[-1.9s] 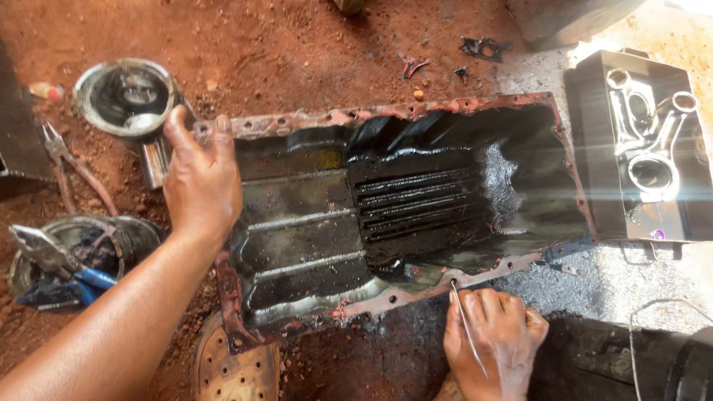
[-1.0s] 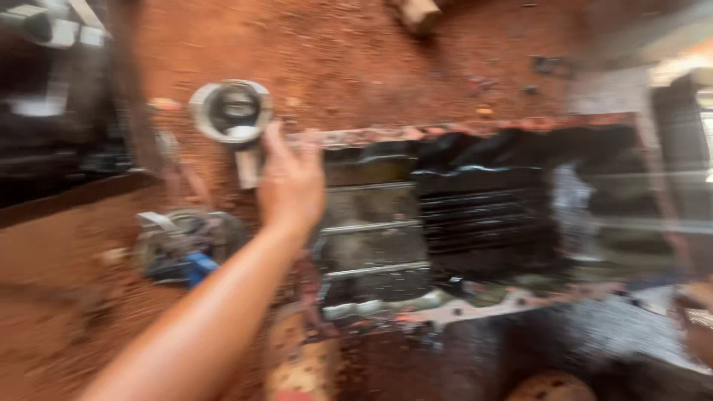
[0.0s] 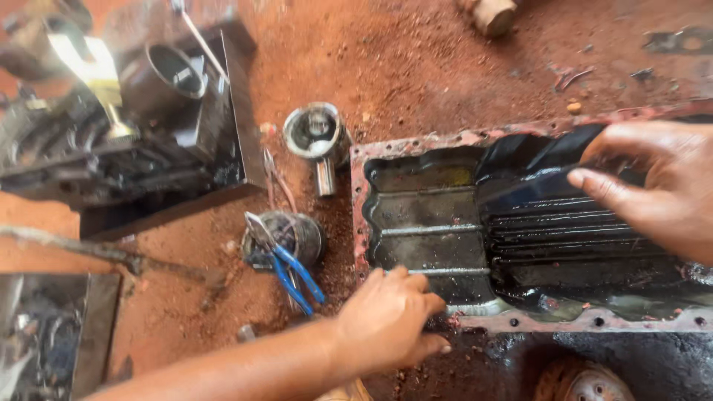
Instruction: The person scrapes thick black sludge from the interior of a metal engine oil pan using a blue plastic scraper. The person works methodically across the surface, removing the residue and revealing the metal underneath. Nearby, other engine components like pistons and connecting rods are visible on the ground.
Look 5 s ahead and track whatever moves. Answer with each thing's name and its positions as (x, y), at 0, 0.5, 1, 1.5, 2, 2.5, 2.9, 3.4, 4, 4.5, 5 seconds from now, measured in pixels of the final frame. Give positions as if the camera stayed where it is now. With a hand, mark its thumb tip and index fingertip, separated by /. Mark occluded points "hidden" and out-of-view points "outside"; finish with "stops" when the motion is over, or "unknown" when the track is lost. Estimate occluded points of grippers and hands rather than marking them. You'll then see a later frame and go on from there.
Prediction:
blue scraper blade: (540, 189) (555, 219) (520, 257) (499, 230) (534, 241) (485, 274) (531, 298) (528, 249) (516, 314) (498, 314) (491, 313)
left hand: (442, 347)/(431, 313) (444, 310)/(442, 309) (356, 353)/(365, 321) (387, 314)/(363, 280) outside/(350, 349) (459, 338)/(445, 298) (511, 306)/(496, 308) (444, 266)/(443, 266) (335, 222)/(353, 237) (330, 218)/(350, 228) (330, 217)/(352, 227)
right hand: (569, 179)/(581, 167) (576, 210)/(590, 200) (528, 255)/(551, 239) (518, 206)/(534, 194) (553, 223)/(566, 212) (496, 256)/(504, 248) (504, 254)/(493, 237) (532, 281)/(521, 251) (527, 348)/(483, 311) (523, 346)/(471, 311) (515, 340)/(454, 306)

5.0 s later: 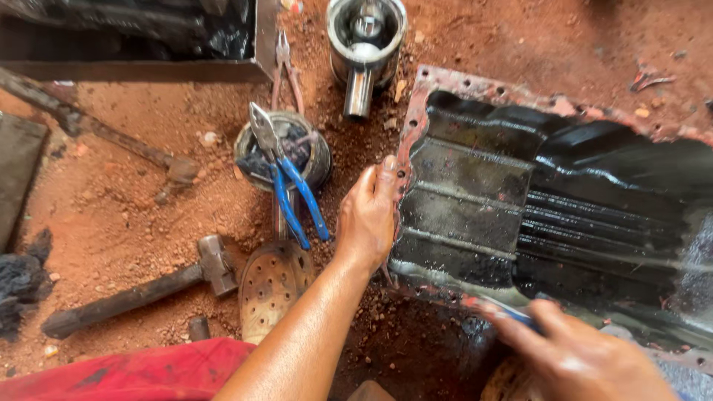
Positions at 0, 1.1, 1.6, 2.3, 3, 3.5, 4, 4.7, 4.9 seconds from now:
blue scraper blade: (526, 321) (498, 302) (531, 311) (608, 259) (641, 287) (671, 312) (581, 332) (599, 340) (611, 346)
left hand: (389, 160)/(398, 179) (389, 155)/(399, 170) (390, 153)/(395, 165) (458, 331)/(461, 289) (506, 285)/(522, 267) (514, 314)/(502, 276) (412, 85)/(402, 47) (280, 14)/(266, 0) (270, 12)/outside
right hand: (541, 354)/(486, 302) (532, 346)/(481, 295) (555, 352)/(502, 291) (581, 280)/(598, 234) (523, 304)/(528, 281) (590, 296)/(571, 270) (507, 306)/(506, 319) (510, 301)/(507, 335) (515, 299)/(511, 324)

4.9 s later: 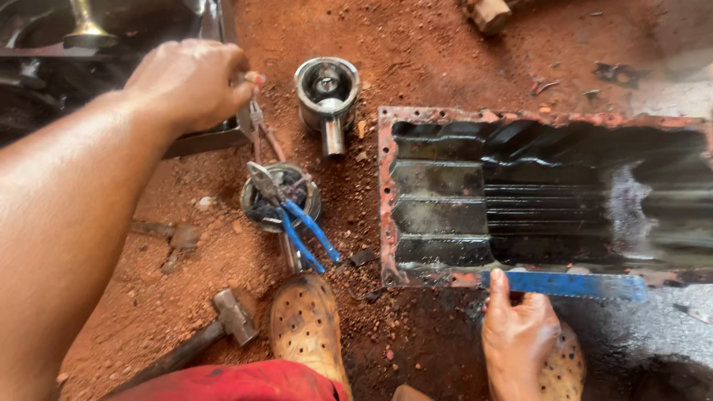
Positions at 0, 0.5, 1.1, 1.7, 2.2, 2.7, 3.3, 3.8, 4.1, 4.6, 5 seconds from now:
blue scraper blade: (564, 285) (565, 285) (547, 278) (557, 278) (488, 277) (515, 272) (501, 280) (529, 274) (496, 276) (550, 277) (504, 275)
left hand: (254, 90)/(233, 82) (239, 93)/(219, 78) (239, 97)/(225, 80) (236, 102)/(216, 78) (232, 102)/(212, 77) (222, 103)/(205, 76) (225, 105)/(206, 79) (224, 110)/(209, 85) (226, 115)/(207, 88) (227, 114)/(209, 86) (241, 110)/(227, 85)
right hand: (489, 271)/(492, 294) (493, 270)/(492, 284) (485, 267)/(486, 287) (478, 269)/(484, 306) (437, 275)/(441, 292) (451, 269)/(459, 297) (451, 275)/(458, 301) (458, 275)/(471, 301) (444, 270)/(459, 275) (474, 269)/(481, 298) (445, 275)/(445, 293)

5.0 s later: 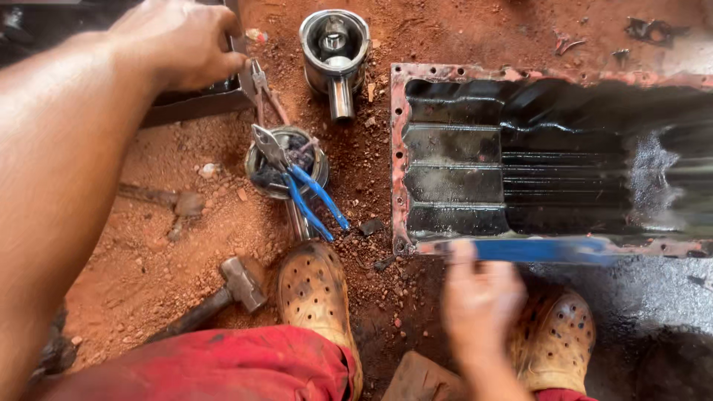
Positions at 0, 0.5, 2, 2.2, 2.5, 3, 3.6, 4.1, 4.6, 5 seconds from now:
blue scraper blade: (526, 251) (562, 264) (511, 251) (542, 250) (599, 260) (469, 244) (553, 241) (490, 197) (433, 276) (429, 288)
left hand: (247, 69)/(231, 41) (234, 69)/(218, 45) (237, 73)/(215, 44) (233, 67)/(218, 36) stops
right hand: (462, 249)/(461, 268) (487, 252)/(492, 279) (453, 243)/(458, 272) (473, 242)/(476, 278) (510, 237)/(504, 261) (432, 241)/(436, 256) (467, 234)/(471, 261) (428, 217)/(443, 225) (434, 249)/(412, 230) (431, 233)/(411, 216)

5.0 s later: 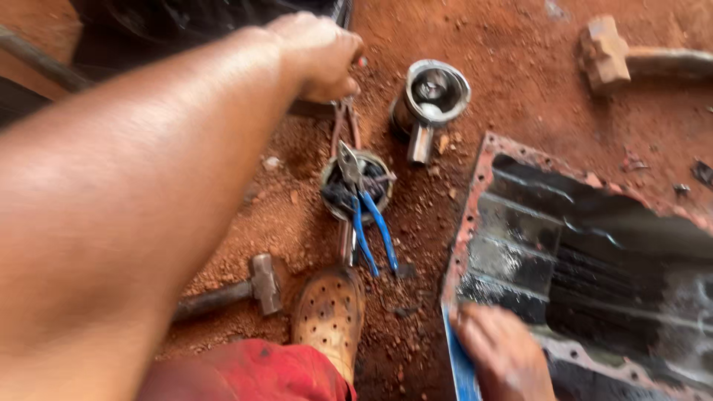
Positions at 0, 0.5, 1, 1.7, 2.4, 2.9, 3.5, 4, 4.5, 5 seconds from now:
blue scraper blade: (461, 362) (476, 363) (466, 371) (476, 362) (477, 335) (471, 356) (473, 343) (492, 296) (485, 337) (491, 285)
left hand: (353, 95)/(346, 64) (349, 91)/(337, 59) (350, 94)/(338, 62) (349, 97)/(337, 73) (345, 104)/(341, 78) (342, 106)/(335, 82) (344, 106)/(335, 74) (337, 107)/(319, 82) (335, 102)/(327, 71) (336, 105)/(323, 77)
right hand: (477, 307)/(463, 284) (476, 336)/(459, 310) (467, 339)/(454, 317) (470, 326)/(460, 306) (482, 306)/(467, 285) (476, 297)/(467, 283) (483, 287)/(469, 273) (489, 273)/(481, 258) (484, 301)/(471, 282) (486, 259)/(474, 240)

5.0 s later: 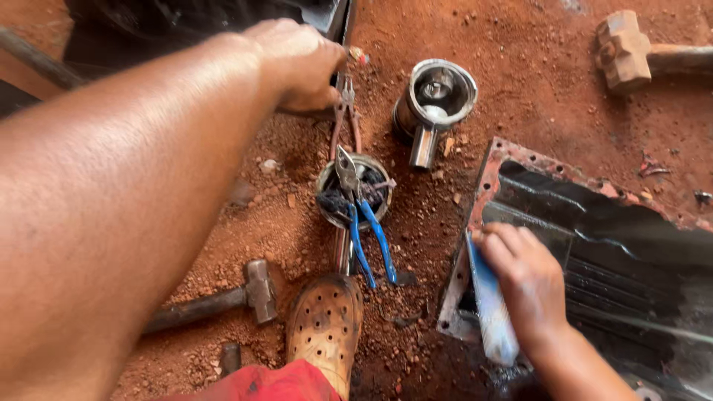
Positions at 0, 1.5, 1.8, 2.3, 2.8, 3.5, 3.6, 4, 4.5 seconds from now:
blue scraper blade: (491, 299) (483, 320) (470, 321) (473, 315) (494, 267) (488, 274) (514, 256) (502, 267) (516, 260)
left hand: (333, 103)/(319, 71) (411, 149)/(405, 135) (437, 173)/(444, 165) (453, 231)/(445, 212) (450, 271)/(444, 249) (431, 261)/(430, 240) stops
right hand: (487, 271)/(475, 250) (492, 276)/(478, 254) (492, 276)/(478, 253) (490, 296)/(479, 269) (494, 248)/(484, 226) (504, 233)/(491, 215) (510, 223)/(500, 205) (504, 238)/(495, 220) (511, 244)/(503, 215)

